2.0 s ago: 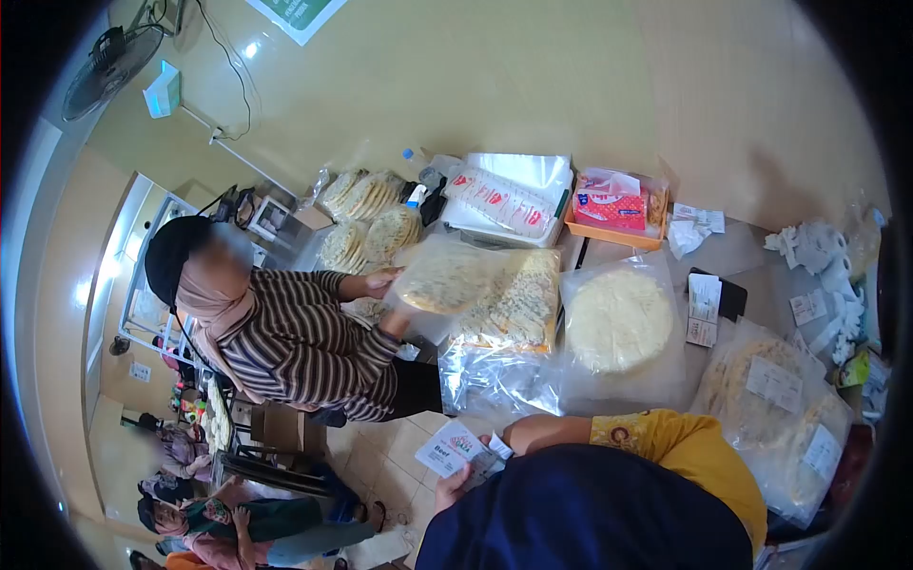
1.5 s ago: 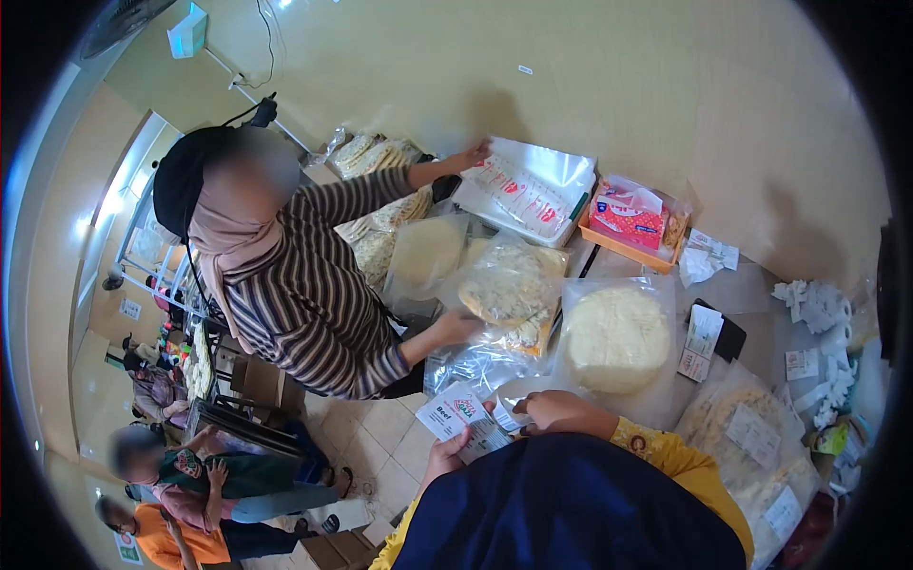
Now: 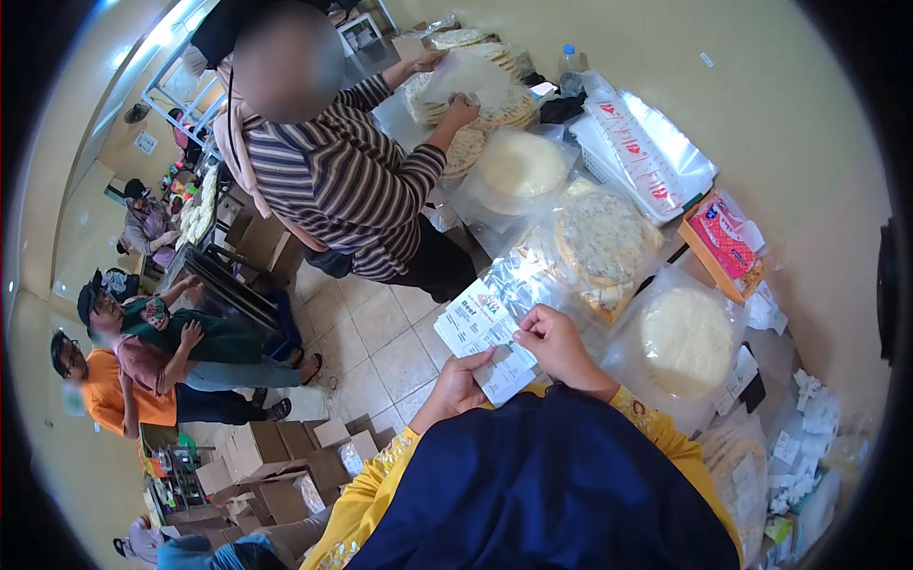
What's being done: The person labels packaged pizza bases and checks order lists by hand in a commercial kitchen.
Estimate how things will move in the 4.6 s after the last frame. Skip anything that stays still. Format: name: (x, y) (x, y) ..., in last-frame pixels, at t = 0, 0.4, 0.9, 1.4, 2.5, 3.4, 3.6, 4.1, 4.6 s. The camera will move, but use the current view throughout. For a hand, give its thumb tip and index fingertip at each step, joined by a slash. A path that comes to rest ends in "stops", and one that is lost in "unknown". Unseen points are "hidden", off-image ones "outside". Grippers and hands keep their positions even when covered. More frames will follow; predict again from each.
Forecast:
stack of printed pizza labels: (482, 336) (448, 297) (386, 244) (368, 238) (371, 234) (371, 234) (378, 237) (411, 246) (430, 247)
strip of small stickers: hidden hidden hidden hidden hidden (401, 253) (408, 259) (436, 281) (466, 304)
bagged round topped pizza: (602, 238) (602, 238) (602, 238) (602, 238) (602, 238) (602, 238) (594, 236) (594, 244) (581, 251)
single printed pizza label: hidden hidden (523, 265) hidden (614, 228) (604, 221) (598, 218) (605, 225) hidden
left hand: (492, 349)/(501, 334) (452, 305)/(463, 295) (387, 255)/(404, 246) (370, 253)/(384, 246) (376, 245)/(394, 239) (372, 243)/(391, 242) (379, 245)/(399, 245) (407, 265)/(430, 263) (428, 251)/(453, 250)
right hand: (517, 337)/(522, 332) (480, 298)/(483, 290) (516, 285)/(529, 270) (561, 233)/(568, 230) (591, 211)/(611, 223) (569, 220)/(574, 217) (517, 254)/(516, 254) (583, 271)/(572, 282) (591, 249)/(581, 250)

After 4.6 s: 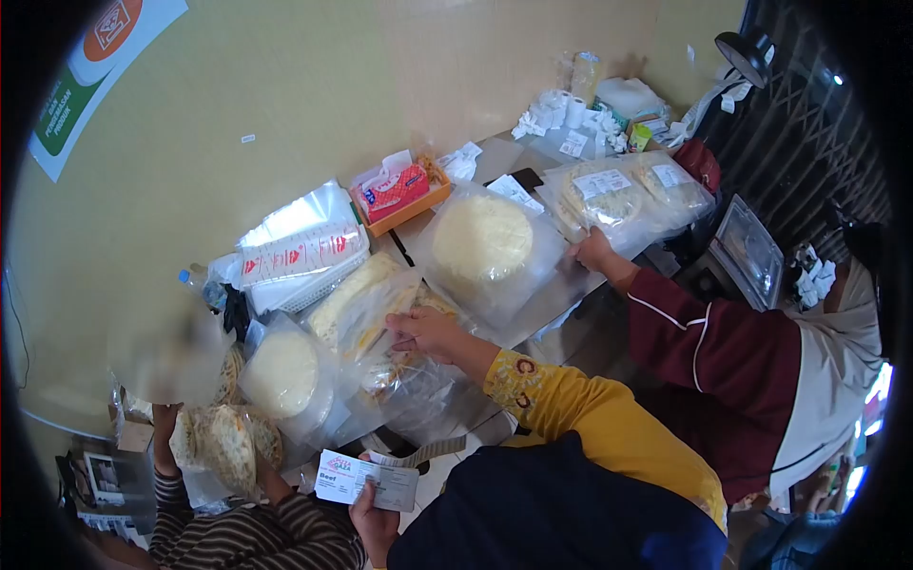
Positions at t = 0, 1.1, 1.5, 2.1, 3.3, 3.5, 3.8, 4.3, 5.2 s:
stack of printed pizza labels: (364, 482) (418, 386) (421, 372) (388, 424) (478, 333) (478, 325) (477, 333) (474, 345) (365, 440)
strip of small stickers: (428, 452) (488, 358) (490, 352) (462, 399) (542, 321) (547, 313) (542, 314) (535, 317) (407, 405)
bagged round topped pizza: (385, 331) (575, 121) (600, 142) (571, 163) (599, 230) (598, 232) (602, 226) (595, 224) (568, 218)
single printed pizza label: hidden hidden hidden hidden (594, 227) (593, 229) (597, 224) (588, 220) (559, 208)
left hand: (368, 484)/(368, 459) (428, 381)/(413, 363) (433, 369)/(419, 353) (402, 425)/(394, 400) (496, 336)/(477, 325) (497, 326)/(478, 316) unknown
right hand: (389, 317)/(387, 328) (596, 98)/(591, 104) (625, 112)/(620, 117) (608, 130)/(600, 134) (641, 240)/(642, 245) (638, 240)/(640, 248) (627, 256)/(623, 265) (606, 276)/(606, 274) (488, 277)/(488, 268)

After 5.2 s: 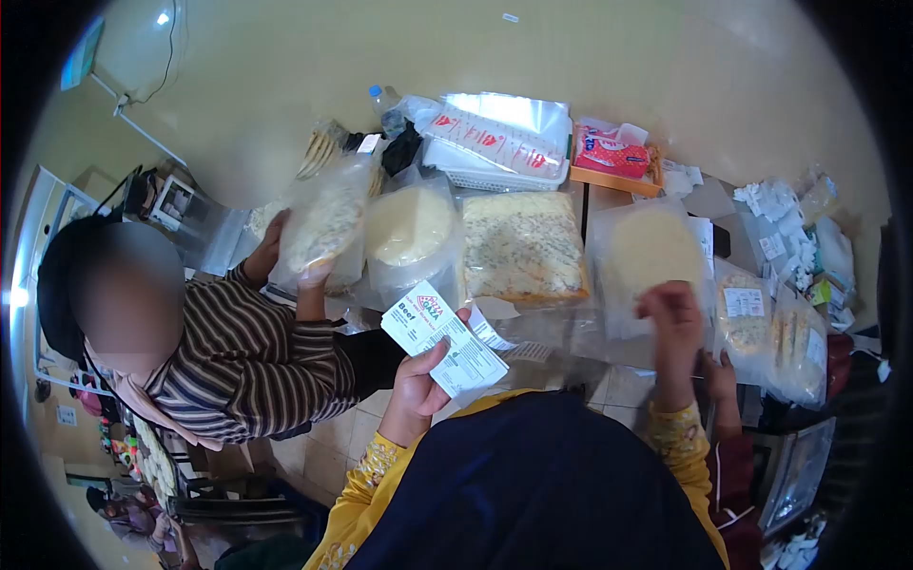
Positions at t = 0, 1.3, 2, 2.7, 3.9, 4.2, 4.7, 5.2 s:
stack of printed pizza labels: (444, 341) (436, 363) (473, 351) (409, 375) (366, 381) (369, 378) (383, 373) (397, 359)
strip of small stickers: (502, 342) hidden hidden hidden hidden hidden hidden (459, 381)
bagged round topped pizza: (325, 228) (325, 228) (325, 228) (325, 228) (325, 228) (325, 228) (506, 251) (512, 261)
single printed pizza label: hidden hidden (483, 310) (429, 343) (513, 229) (513, 230) (512, 230) (504, 241)
left hand: (443, 345)/(458, 314) (447, 385)/(452, 357) (483, 360)/(480, 343) (418, 383)/(424, 365) (369, 389)/(377, 374) (371, 387)/(379, 372) (385, 381)/(395, 367) (397, 363)/(405, 348)
right hand: (651, 301)/(657, 294) (462, 357)/(470, 353) (514, 324)/(513, 325) (445, 356)/(443, 352) (528, 235)/(525, 226) (507, 258)/(508, 253) (560, 278)/(558, 288) (543, 260)/(532, 269)

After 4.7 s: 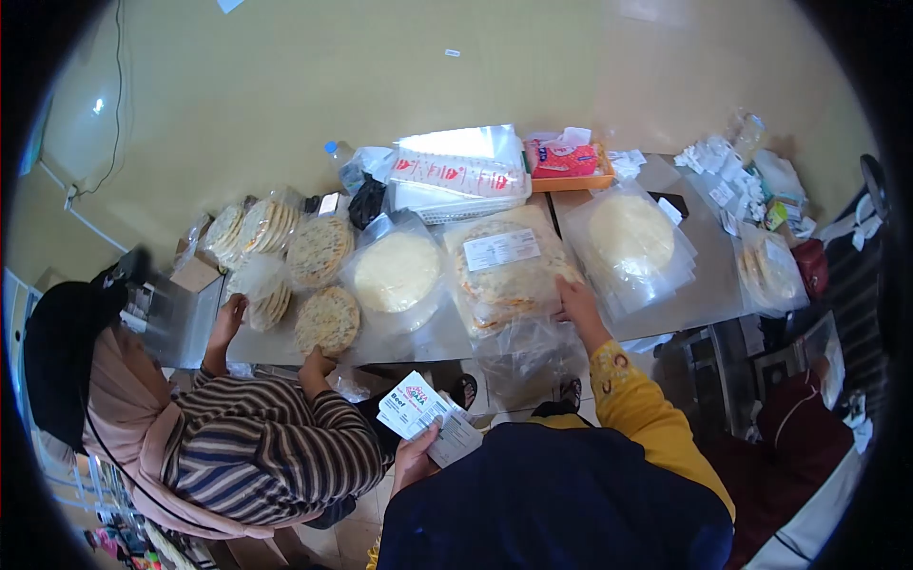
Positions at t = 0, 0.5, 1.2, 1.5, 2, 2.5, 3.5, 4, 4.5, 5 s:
stack of printed pizza labels: (428, 419) (440, 400) (561, 303) (574, 285) (601, 292) (501, 391) (459, 407) (507, 363) (520, 352) (494, 372)
strip of small stickers: hidden (506, 402) (627, 318) (641, 297) (655, 291) (574, 374) hidden hidden hidden hidden
bagged round topped pizza: (509, 266) (513, 276) (746, 231) (715, 252) stops
single printed pizza label: (501, 249) (504, 258) (678, 239) (716, 237) stops
left hand: (435, 426)/(437, 410) (443, 403)/(443, 387) (570, 303)/(555, 282) (582, 288)/(569, 272) (614, 292)/(596, 274) (501, 394)/(505, 365) (434, 413)/(461, 382) (482, 374)/(512, 339) (498, 366)/(526, 331) (477, 388)/(500, 353)
right hand: (560, 280)/(559, 290) (550, 263)/(540, 275) (775, 203)/(769, 211) (757, 273)/(758, 283) (647, 267)/(641, 258) (545, 359)/(537, 353) (470, 416)/(466, 411) (524, 376)/(521, 372) (541, 357)/(539, 355) (524, 388)/(531, 376)

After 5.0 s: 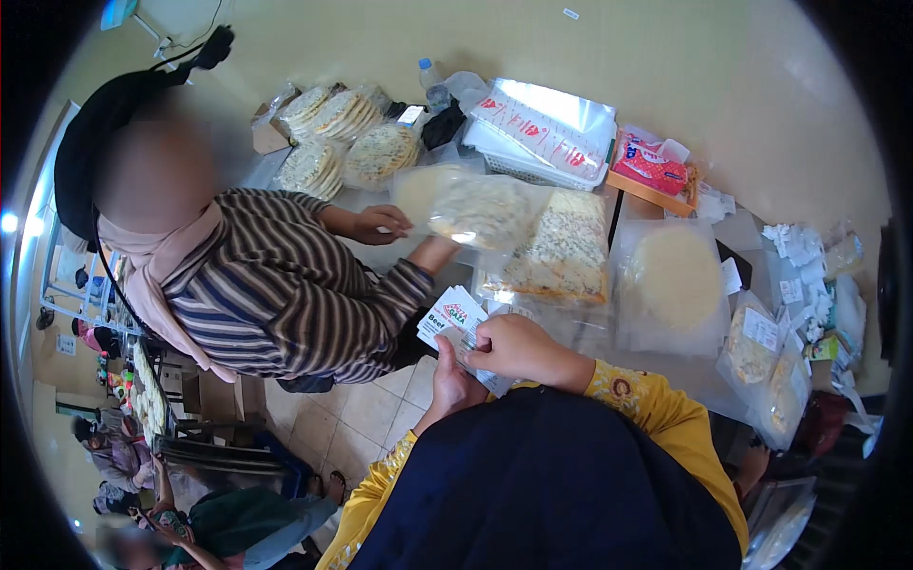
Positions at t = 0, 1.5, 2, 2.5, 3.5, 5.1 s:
stack of printed pizza labels: (459, 331) (581, 311) (472, 332) (404, 370) (366, 348) (537, 314)
bagged round topped pizza: (482, 212) (482, 212) (482, 212) (482, 212) (482, 212) (754, 346)
single printed pizza label: hidden hidden (540, 322) (534, 287) (568, 227) (773, 320)
left hand: (435, 337)/(477, 317) (582, 297)/(589, 291) (480, 331)/(484, 311) (403, 373)/(410, 351) (361, 349)/(374, 335) (538, 302)/(544, 325)
right hand: (474, 359)/(490, 352) (607, 327)/(613, 317) (562, 313)/(563, 312) (540, 300)/(541, 302) (565, 233)/(562, 237) (780, 364)/(776, 359)

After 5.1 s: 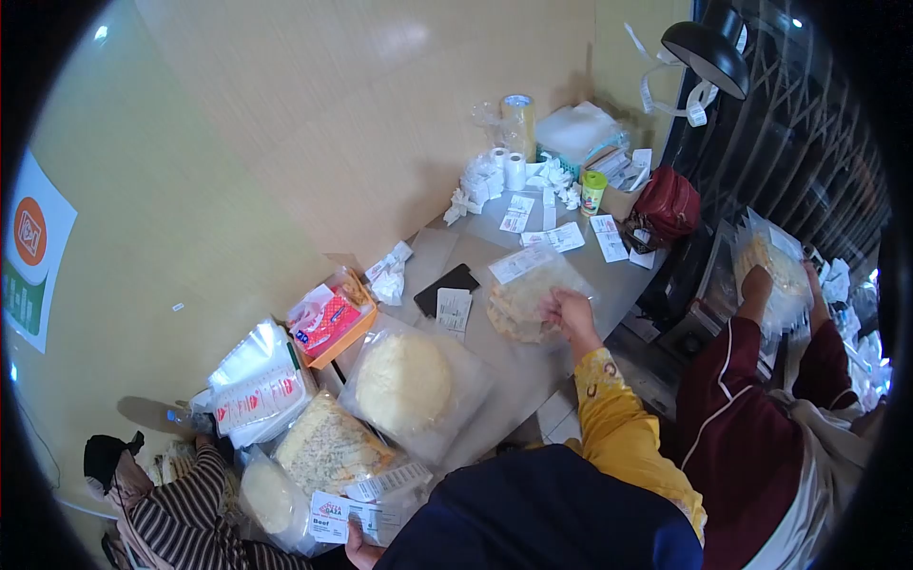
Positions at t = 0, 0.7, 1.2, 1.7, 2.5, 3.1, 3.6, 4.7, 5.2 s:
stack of printed pizza labels: (349, 522) (343, 516) outside outside (328, 556) (334, 546) (335, 568) outside (366, 552)
strip of small stickers: (391, 482) (375, 488) (337, 560) outside hidden hidden hidden hidden hidden
left hand: (335, 521)/(368, 517) (343, 524)/(343, 495) outside/(319, 559) outside (315, 559)/(325, 537) (320, 563)/(332, 530) outside/(337, 552) outside (343, 558)/(355, 535)
right hand: (555, 288)/(548, 291) (412, 426)/(411, 418) (337, 560)/(333, 554) outside (324, 560)/(324, 555) (349, 559)/(348, 553) outside outside (441, 465)/(445, 453)

